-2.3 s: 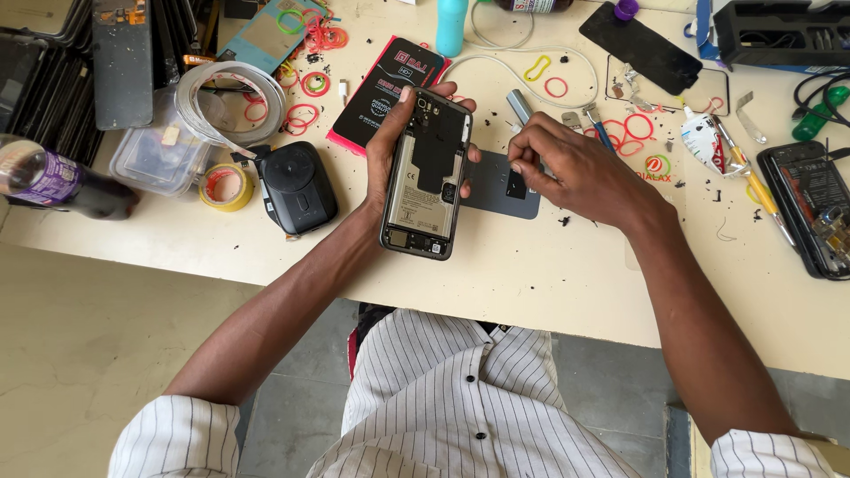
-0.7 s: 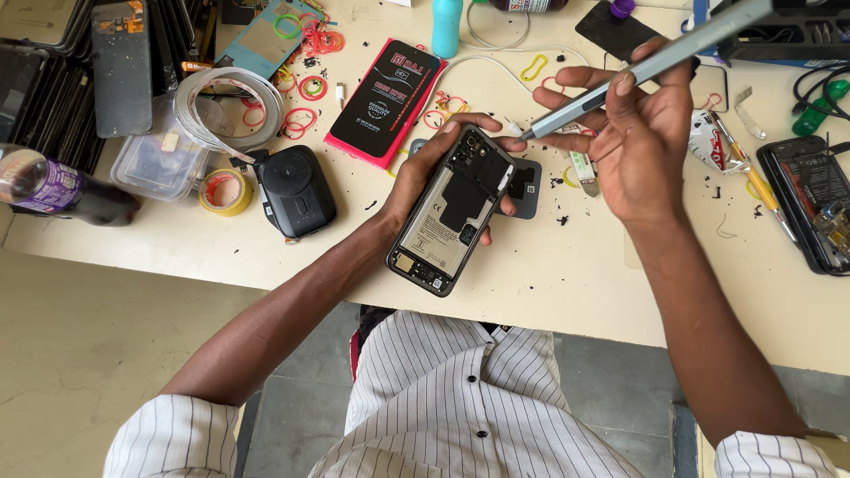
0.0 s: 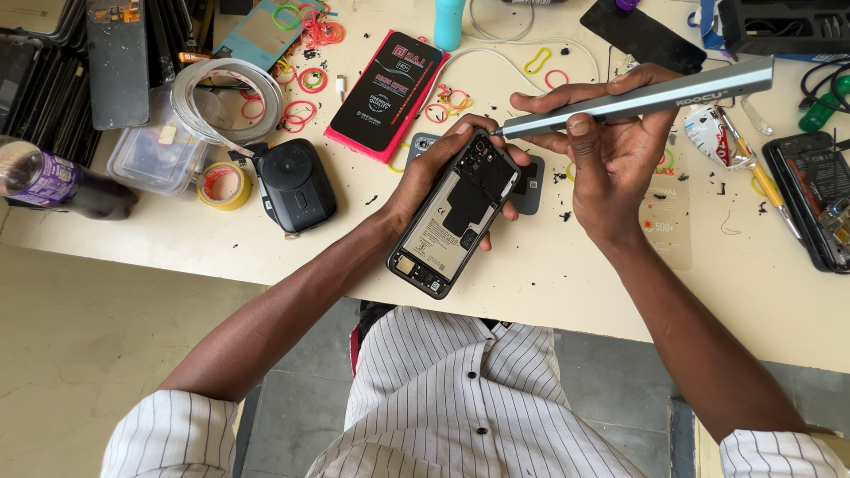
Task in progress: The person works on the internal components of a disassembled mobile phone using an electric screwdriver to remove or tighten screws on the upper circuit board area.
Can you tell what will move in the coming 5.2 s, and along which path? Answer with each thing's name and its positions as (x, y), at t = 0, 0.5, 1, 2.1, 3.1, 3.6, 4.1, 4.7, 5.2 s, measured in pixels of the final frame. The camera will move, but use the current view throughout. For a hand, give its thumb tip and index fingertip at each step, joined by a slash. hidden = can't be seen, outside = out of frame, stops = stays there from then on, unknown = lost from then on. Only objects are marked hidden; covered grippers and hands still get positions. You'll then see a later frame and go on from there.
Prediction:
gray KOOCU electric screwdriver: (634, 101) (631, 107) (629, 106) (627, 109) (628, 114) (632, 110) (562, 126) (553, 147) (553, 147)
left hand: (463, 122)/(495, 139) (466, 123)/(500, 135) (467, 122)/(501, 135) (464, 122)/(498, 132) (465, 122)/(498, 138) (465, 123)/(501, 137) (468, 126)/(505, 139) (471, 129)/(495, 147) (484, 138)/(498, 161)
right hand: (574, 115)/(611, 94) (571, 114)/(607, 89) (568, 115)/(604, 89) (568, 117)/(605, 100) (567, 121)/(605, 103) (573, 117)/(611, 90) (551, 140)/(562, 122) (497, 154)/(497, 140) (505, 165)/(510, 153)

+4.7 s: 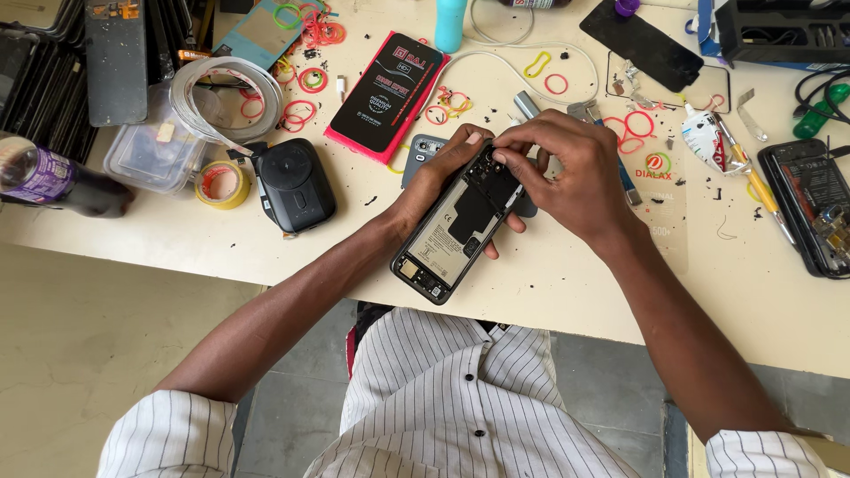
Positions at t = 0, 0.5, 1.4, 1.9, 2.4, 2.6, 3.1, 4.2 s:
left hand: (476, 132)/(499, 150) (489, 141)/(502, 164) (493, 145)/(508, 167) (485, 142)/(502, 166) (492, 149)/(504, 151) (492, 148)/(492, 144) (486, 142)/(508, 170) (488, 136)/(514, 174)
right hand: (501, 157)/(501, 143) (508, 168)/(514, 157) (510, 164)/(522, 152) (511, 168)/(514, 158) (517, 165)/(525, 162) (514, 164)/(527, 163) (515, 167)/(516, 152) (520, 178)/(530, 159)

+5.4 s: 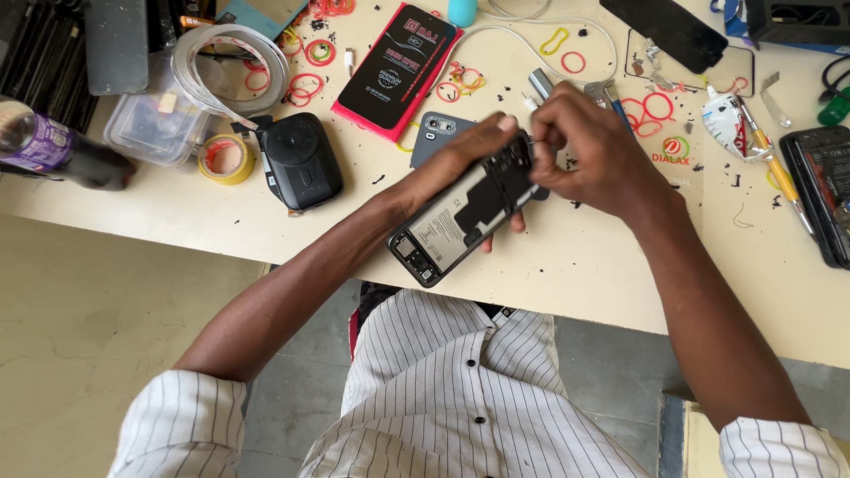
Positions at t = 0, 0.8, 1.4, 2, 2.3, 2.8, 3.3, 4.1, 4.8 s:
opened black smartphone with exposed battery: (464, 208) (451, 165) (456, 169) (455, 168) (463, 171) (465, 186) (465, 190) (467, 195) (468, 197)
gray KOOCU electric screwdriver: (574, 133) (574, 133) (574, 133) (574, 133) (574, 133) (587, 96) (592, 96) (655, 75) (644, 83)
left hand: (506, 118)/(523, 148) (433, 73)/(483, 86) (437, 76)/(488, 92) (435, 76)/(487, 91) (450, 79)/(503, 86) (464, 92)/(511, 108) (466, 95)/(513, 115) (476, 103)/(509, 120) (476, 103)/(515, 119)
right hand: (532, 162)/(544, 140) (529, 166)/(532, 154) (531, 160)/(537, 149) (532, 155)/(539, 148) (604, 121)/(605, 81) (601, 107)/(580, 109) (590, 114)/(571, 108) (592, 96)/(614, 75) (582, 102)/(604, 85)

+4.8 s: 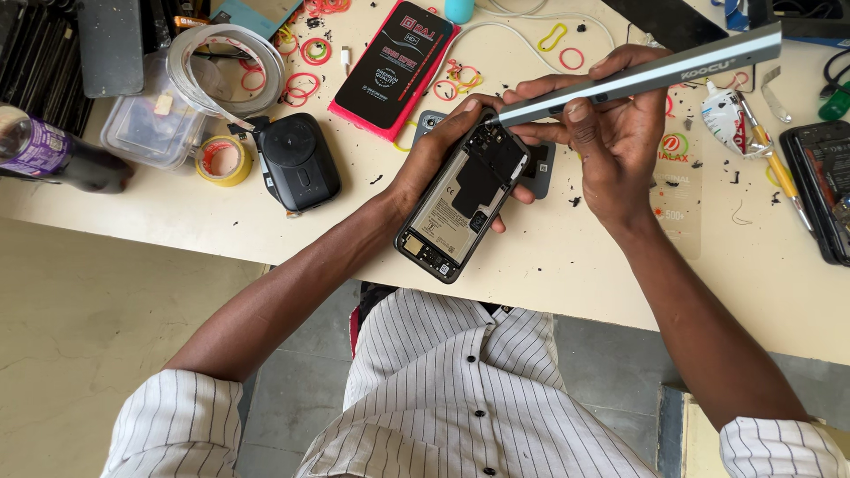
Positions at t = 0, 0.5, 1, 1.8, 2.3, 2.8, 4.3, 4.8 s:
opened black smartphone with exposed battery: (464, 195) (460, 196) (461, 198) (461, 199) (460, 199) (460, 199) (463, 212) (461, 211)
gray KOOCU electric screwdriver: (635, 80) (635, 97) (640, 92) (640, 105) (641, 104) (656, 90) (557, 131) (557, 131)
left hand: (471, 99)/(511, 116) (471, 102)/(528, 146) (471, 100)/(524, 142) (468, 98)/(516, 127) (468, 98)/(514, 123) (465, 95)/(514, 130) (472, 100)/(524, 151) (467, 94)/(520, 166)
right hand: (577, 98)/(601, 80) (559, 109)/(592, 84) (569, 109)/(600, 84) (569, 114)/(599, 90) (571, 114)/(599, 90) (589, 100)/(616, 73) (494, 149)/(502, 139) (496, 139)/(511, 136)

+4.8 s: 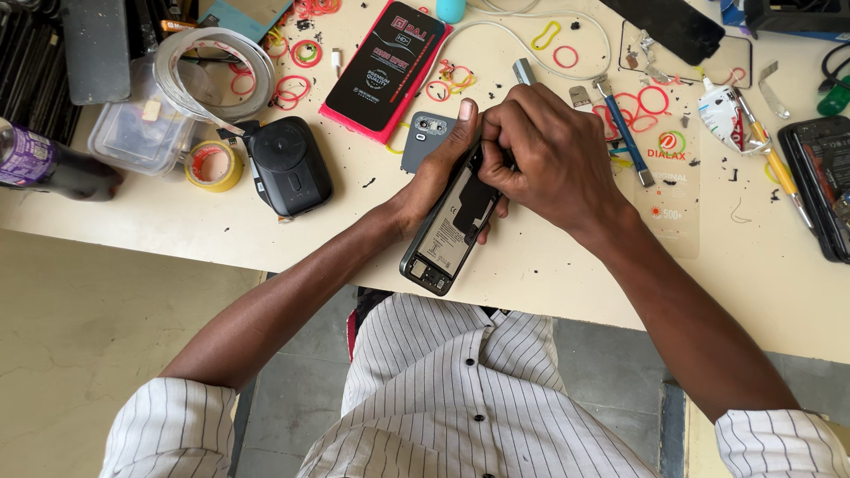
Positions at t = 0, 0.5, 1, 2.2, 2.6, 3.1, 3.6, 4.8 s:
opened black smartphone with exposed battery: (454, 214) (452, 195) (441, 182) (458, 171) (467, 171) (474, 183) (474, 187) (477, 204)
gray KOOCU electric screwdriver: (549, 127) (549, 127) (549, 127) (549, 134) (561, 94) (635, 58) (620, 86) (636, 88)
left hand: (458, 96)/(512, 167) (437, 86)/(496, 129) (414, 82)/(474, 105) (428, 79)/(505, 116) (440, 86)/(515, 107) (449, 94)/(512, 100) (455, 101)/(514, 124) (468, 116)/(524, 152)
right hand: (488, 141)/(502, 138) (524, 129)/(540, 118) (538, 157)/(534, 141) (553, 171)/(570, 133) (578, 115)/(568, 104) (607, 69)/(617, 45) (558, 106)/(582, 91) (565, 113)/(583, 94)

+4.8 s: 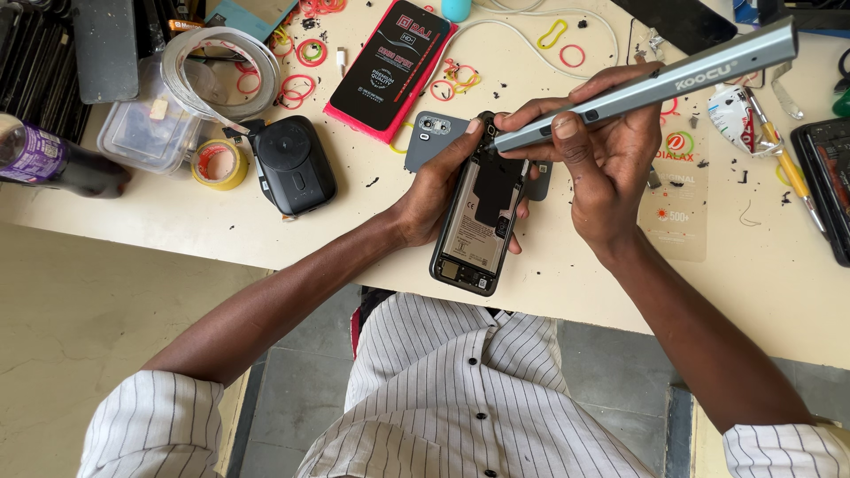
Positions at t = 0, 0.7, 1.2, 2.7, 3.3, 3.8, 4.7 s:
opened black smartphone with exposed battery: (481, 206) (482, 206) (481, 207) (478, 206) (479, 211) (481, 214) (446, 169)
gray KOOCU electric screwdriver: (640, 93) (644, 94) (647, 98) (515, 143) (481, 152) (472, 171) (524, 141)
left hand: (473, 118)/(529, 154) (468, 114)/(525, 155) (469, 114)/(528, 145) (454, 110)/(523, 131) (437, 107)/(524, 158) (443, 118)/(531, 147) (410, 90)/(460, 83)
right hand: (569, 117)/(587, 98) (563, 115)/(587, 100) (570, 120)/(592, 101) (489, 163)/(500, 136) (494, 174)/(498, 144) (500, 179)/(511, 148) (526, 164)/(531, 148)

